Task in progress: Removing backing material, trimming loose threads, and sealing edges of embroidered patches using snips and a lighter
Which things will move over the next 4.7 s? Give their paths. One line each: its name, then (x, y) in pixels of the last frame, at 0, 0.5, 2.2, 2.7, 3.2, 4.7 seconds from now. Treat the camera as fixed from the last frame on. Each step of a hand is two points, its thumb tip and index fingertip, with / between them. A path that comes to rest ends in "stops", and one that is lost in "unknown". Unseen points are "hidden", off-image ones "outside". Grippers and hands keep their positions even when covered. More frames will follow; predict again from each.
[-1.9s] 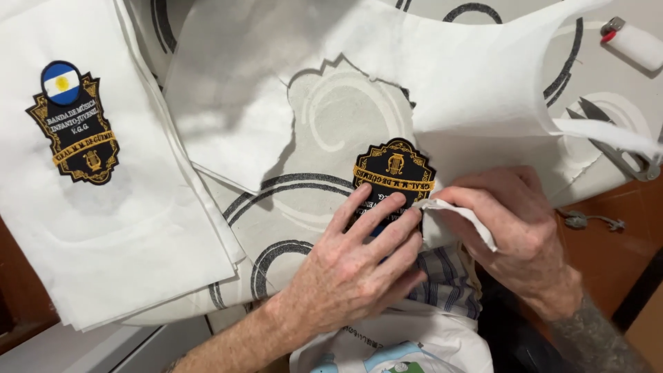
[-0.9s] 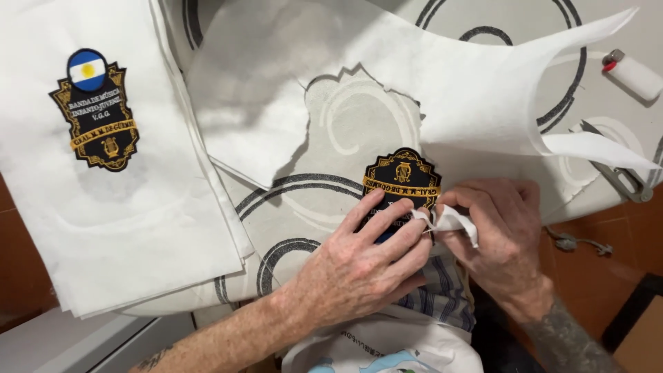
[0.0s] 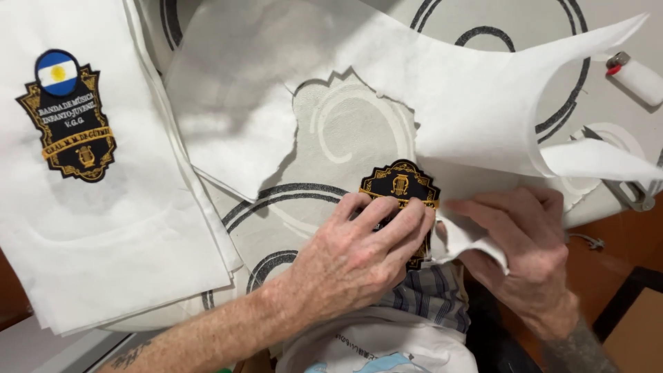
black and gold embroidered patch: (398, 212) (398, 211) (395, 201) (393, 200) (400, 217) (378, 244)
left hand: (411, 239)/(430, 210) (429, 231)/(429, 209) (426, 237)/(427, 215) (411, 225)/(416, 216) (417, 239)/(367, 165) (416, 250)/(405, 246)

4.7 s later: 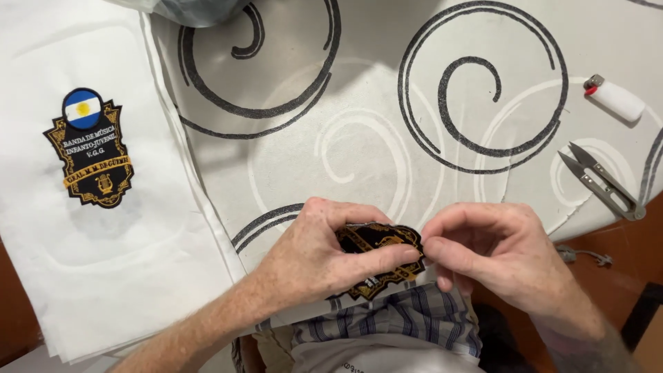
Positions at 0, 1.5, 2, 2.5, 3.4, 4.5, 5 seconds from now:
black and gold embroidered patch: (381, 259) (374, 254) (372, 240) (376, 218) (362, 210) (360, 202) (370, 215)
metal thread snips: (603, 181) (603, 181) (603, 181) (603, 181) (603, 181) (561, 202) (449, 246)
left hand: (416, 262)/(406, 259) (366, 224)/(396, 194) (361, 202)/(380, 189) (345, 194)/(376, 170) (395, 231)/(396, 199) (392, 220)/(391, 184) (392, 241)/(401, 209)
right hand: (426, 248)/(421, 250) (416, 88)/(419, 129) unknown

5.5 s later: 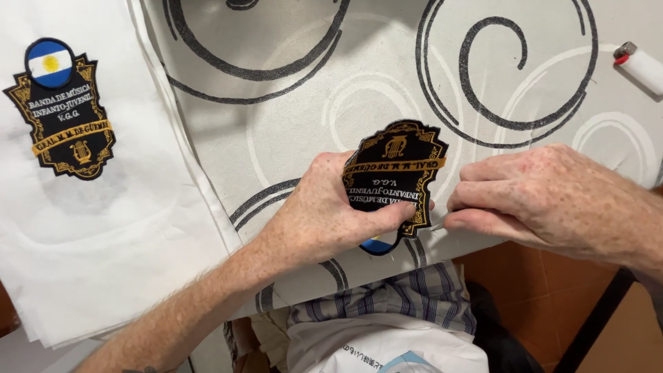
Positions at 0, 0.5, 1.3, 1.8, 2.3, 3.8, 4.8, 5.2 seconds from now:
black and gold embroidered patch: (392, 184) (384, 174) (371, 160) (362, 147) (370, 156) (389, 141) (391, 148) (391, 148)
metal thread snips: (452, 218) (520, 142) stops
white lighter with red button: (640, 68) (640, 68) (640, 68) (640, 68) hidden (494, 193) (423, 213) (433, 197)
left hand: (411, 209)/(406, 198) (415, 197)/(417, 171) (404, 181)/(404, 150) (393, 172)/(386, 129) (367, 149)/(370, 158) (370, 144)/(358, 91) (379, 145)/(350, 105) (385, 147)/(352, 107)
right hand: (453, 225)/(470, 218) (495, 161)/(507, 121) (451, 252)/(446, 225) (472, 162)/(478, 143) outside (482, 182)/(509, 166) (403, 217)/(439, 219) (419, 200)/(456, 213)

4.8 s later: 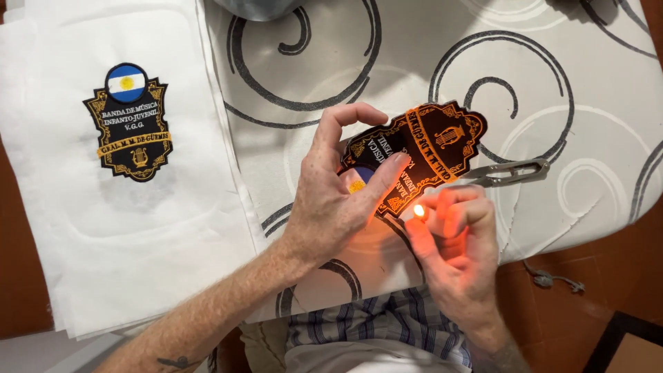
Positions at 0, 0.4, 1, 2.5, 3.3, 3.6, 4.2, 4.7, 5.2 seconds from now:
black and gold embroidered patch: (412, 160) (413, 160) (416, 160) (443, 160) (426, 149) (428, 151) (427, 157) (422, 157) (422, 146)
white lighter with red button: (432, 221) (441, 207) (445, 207) (538, 223) (496, 221) (465, 222) (496, 255) (498, 251) (489, 224)
left hand: (404, 157)/(382, 125) (408, 159)/(384, 126) (408, 158)/(387, 124) (420, 183)/(404, 131) (425, 182)/(423, 179) (426, 181)/(423, 175) (437, 198)/(430, 192) (430, 198)/(412, 196) (430, 189)/(424, 167)
right hand: (414, 225)/(445, 227) (428, 212)/(460, 222) (430, 211)/(459, 223) (491, 200)/(486, 195) (476, 224)/(510, 233) (440, 227)/(475, 233) (439, 212)/(457, 203) (460, 219)/(496, 205) (463, 228)/(499, 228)

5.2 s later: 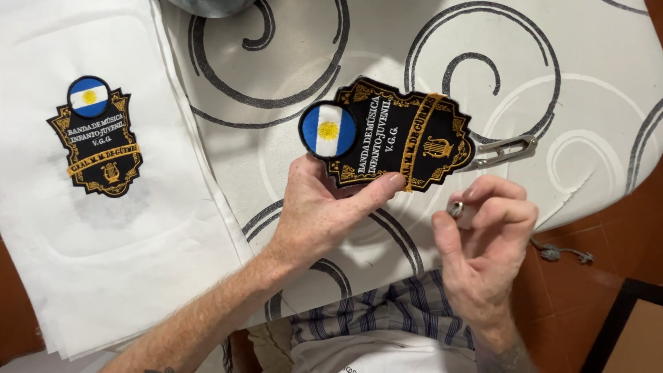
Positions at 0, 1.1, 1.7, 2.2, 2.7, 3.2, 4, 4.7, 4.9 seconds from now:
black and gold embroidered patch: (387, 135) (391, 135) (394, 130) (396, 128) (396, 124) (398, 124) (401, 137) (404, 145) (404, 149)
white lighter with red button: (460, 212) (440, 206) (444, 202) (452, 198) (459, 194) (434, 210) (431, 212) (432, 207) (483, 226)
left hand: (399, 180)/(393, 157) (396, 182)/(379, 140) (390, 172)/(375, 122) (390, 170)/(378, 117) (382, 166)/(380, 126) (378, 161)/(383, 128) (372, 158)/(383, 136) (372, 159)/(382, 138) (371, 157)/(384, 141)
right hand: (443, 216)/(478, 213) (428, 209)/(459, 226) (429, 209)/(456, 223) (440, 206)/(468, 226) (448, 202)/(477, 222) (421, 219)/(449, 236) (420, 221)/(448, 236) (420, 216)/(445, 228) (435, 212)/(456, 175)

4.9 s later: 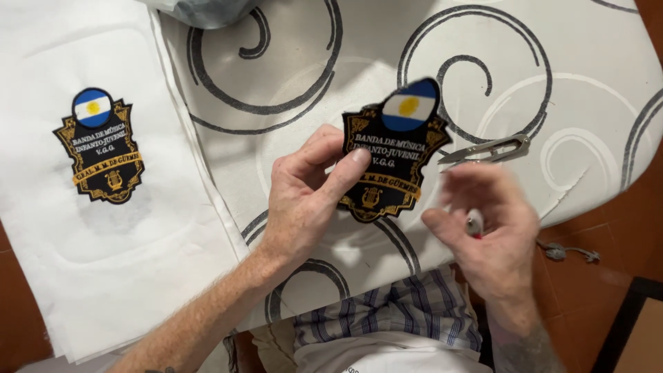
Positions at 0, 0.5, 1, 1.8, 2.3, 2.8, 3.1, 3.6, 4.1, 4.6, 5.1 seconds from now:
white lighter with red button: (474, 224) (440, 208) (450, 205) (430, 200) (444, 184) (455, 183) (496, 197) (482, 214) (446, 217) (437, 204) (447, 203)
left hand: (361, 158)/(374, 143) (354, 155)/(372, 148) (363, 158)/(378, 150) (365, 156)/(376, 164) (367, 157)/(382, 157) (364, 162)/(380, 150) (369, 162)/(380, 165) (390, 184)/(391, 173) (379, 168)/(384, 175) (379, 172)/(380, 184) (377, 168)/(377, 181)
right hand: (427, 211)/(447, 173) (437, 212)/(435, 174) (441, 210)/(468, 215) (417, 208)/(448, 222) (431, 194)/(465, 204) (438, 191)/(478, 206) (451, 170)/(452, 159) (453, 189)/(447, 208) (428, 224)/(465, 223) (423, 217)/(460, 217) (428, 209)/(468, 214)

